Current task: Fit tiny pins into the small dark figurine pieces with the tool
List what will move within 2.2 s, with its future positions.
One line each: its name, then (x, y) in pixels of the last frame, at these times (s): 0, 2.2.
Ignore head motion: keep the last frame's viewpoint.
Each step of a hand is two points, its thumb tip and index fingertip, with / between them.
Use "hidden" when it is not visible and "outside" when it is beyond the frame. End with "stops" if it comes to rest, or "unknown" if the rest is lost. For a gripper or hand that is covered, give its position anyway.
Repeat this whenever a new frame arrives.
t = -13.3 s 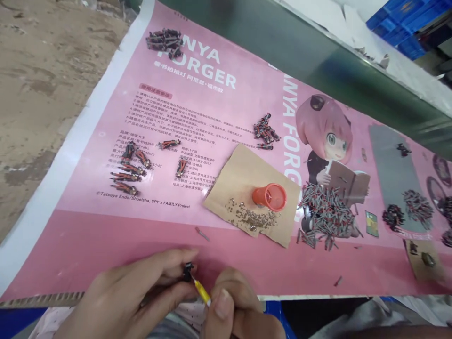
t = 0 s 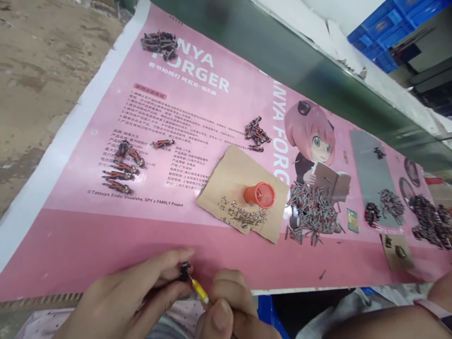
yellow-tipped pin tool: (201, 292) (212, 298)
left hand: (189, 283)/(182, 250) (178, 271)/(172, 251)
right hand: (314, 217)/(296, 209) (223, 284)/(207, 303)

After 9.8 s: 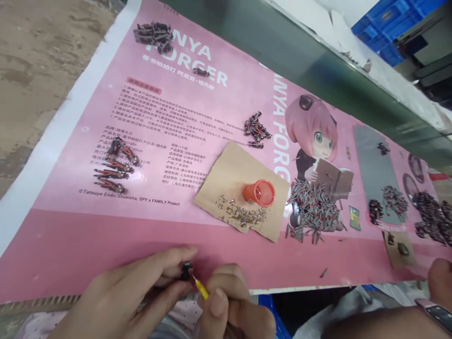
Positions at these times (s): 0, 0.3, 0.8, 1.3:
left hand: (187, 279)/(182, 256) (186, 276)/(183, 254) (188, 277)/(199, 255) (184, 275)/(181, 253)
right hand: (220, 282)/(208, 321) (219, 281)/(206, 321) (214, 277)/outside (221, 279)/(204, 330)

